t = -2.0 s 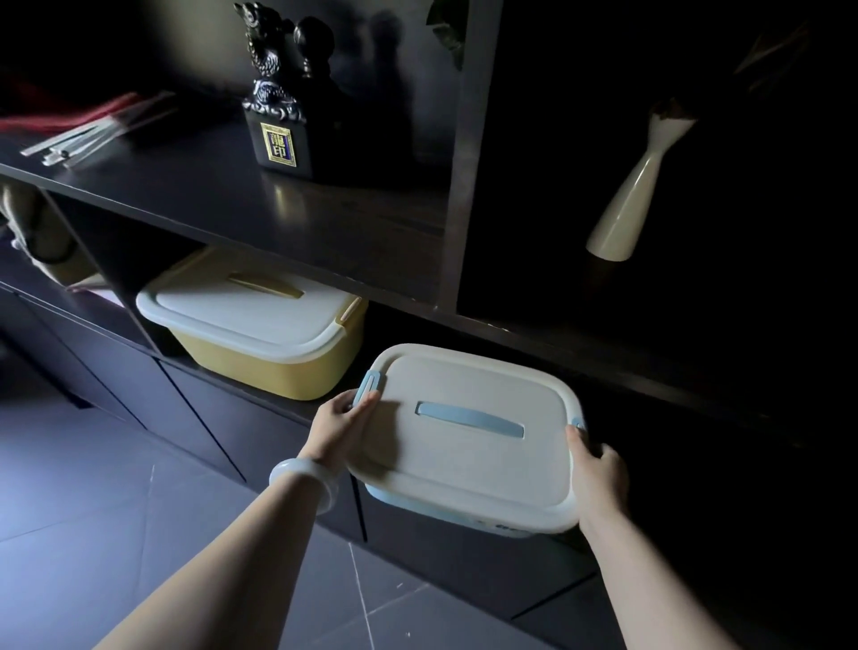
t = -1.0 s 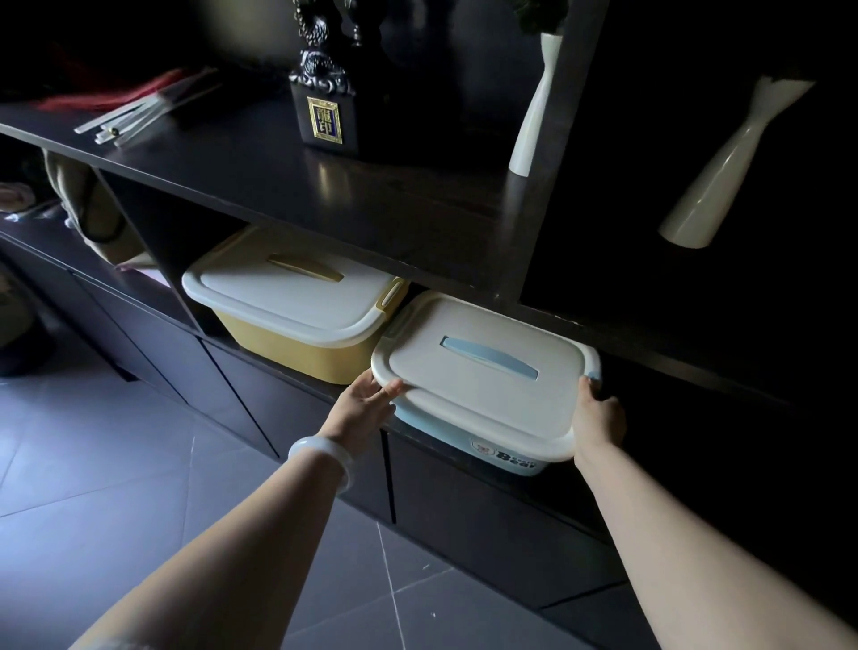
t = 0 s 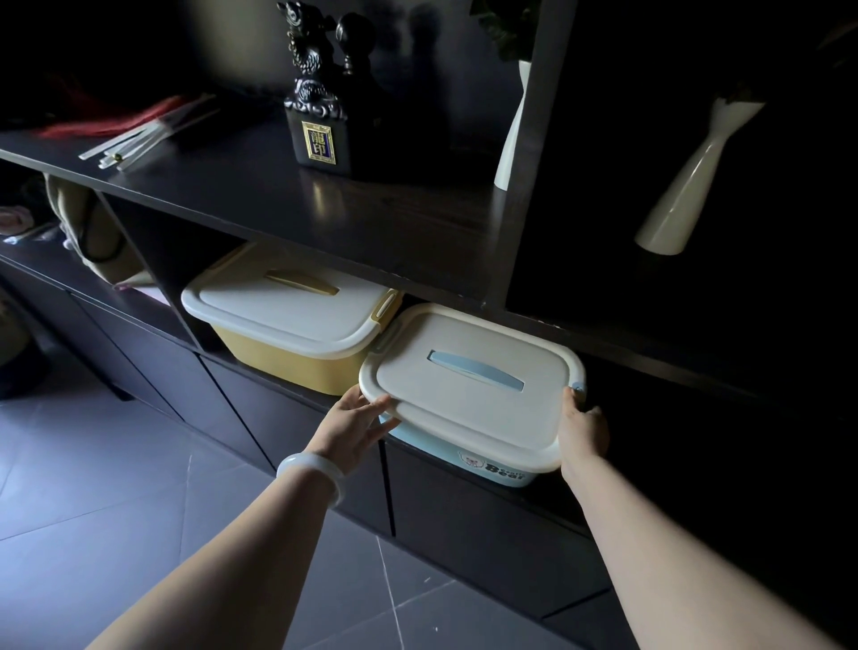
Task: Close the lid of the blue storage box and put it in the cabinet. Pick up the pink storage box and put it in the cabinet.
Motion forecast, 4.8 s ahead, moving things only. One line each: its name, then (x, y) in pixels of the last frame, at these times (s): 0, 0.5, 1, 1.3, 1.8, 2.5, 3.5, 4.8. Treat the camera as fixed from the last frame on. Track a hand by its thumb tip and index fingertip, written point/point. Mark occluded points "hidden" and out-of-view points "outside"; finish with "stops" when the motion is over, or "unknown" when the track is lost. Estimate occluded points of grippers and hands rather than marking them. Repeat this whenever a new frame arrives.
left hand: (390, 399)/(393, 384) (390, 400)/(393, 384) (394, 398)/(392, 388) (410, 437)/(402, 442) outside unknown
right hand: (569, 388)/(582, 412) (567, 388)/(584, 411) (569, 389)/(580, 413) (578, 411)/(585, 432) outside unknown

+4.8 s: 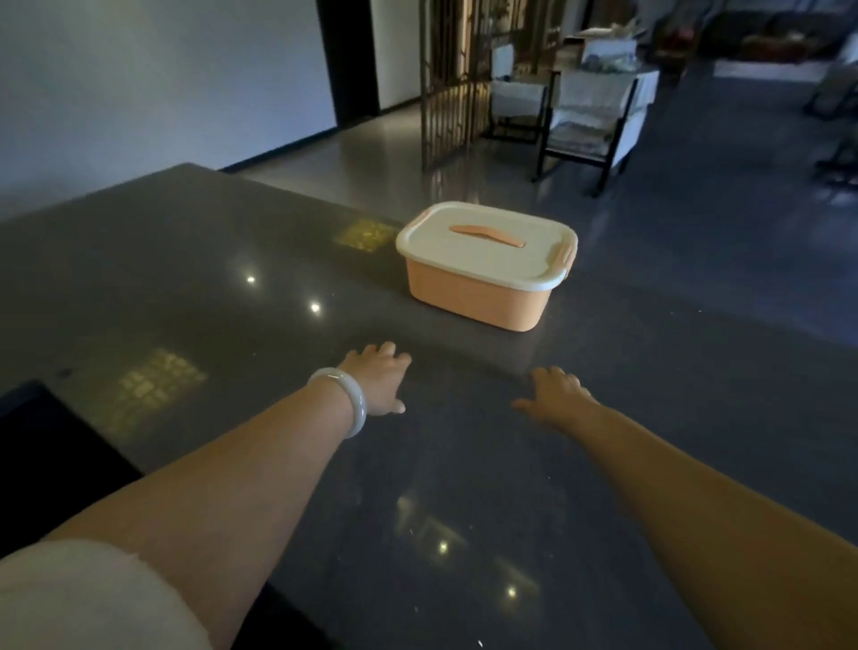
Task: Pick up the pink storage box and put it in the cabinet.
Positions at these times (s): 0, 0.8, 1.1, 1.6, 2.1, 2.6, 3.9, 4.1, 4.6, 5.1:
pink storage box with white lid: (485, 261) (487, 259) (493, 265) (478, 290) (513, 367) outside hidden hidden hidden hidden
left hand: (404, 405)/(402, 363) (418, 211)/(408, 231) (434, 216)/(426, 225) (412, 234)/(411, 244) (446, 289)/(446, 299) (752, 532)/(717, 531) unknown
right hand: (513, 402)/(535, 381) (578, 263)/(579, 279) (560, 247)/(582, 265) (549, 276)/(574, 292) (612, 380)/(613, 414) outside unknown

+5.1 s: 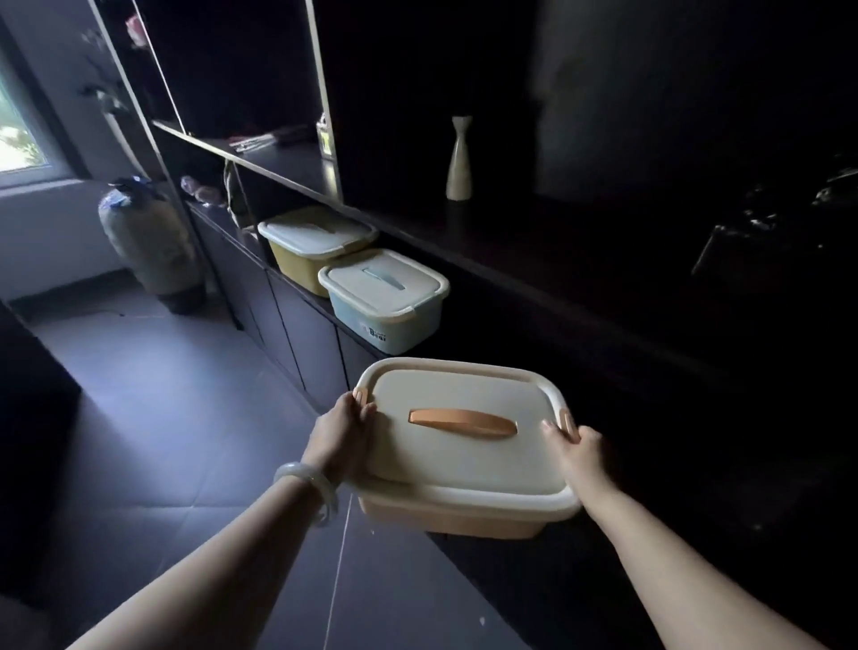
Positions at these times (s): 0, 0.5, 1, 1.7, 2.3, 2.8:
pink storage box with white lid: (461, 444) (488, 374) (490, 368) (476, 347) stops
left hand: (369, 399)/(364, 409) (425, 329)/(418, 339) (438, 323)/(430, 334) (421, 335)/(427, 332) stops
right hand: (542, 422)/(554, 443) (560, 375)/(575, 400) (561, 379)/(568, 405) (545, 366)/(558, 395) stops

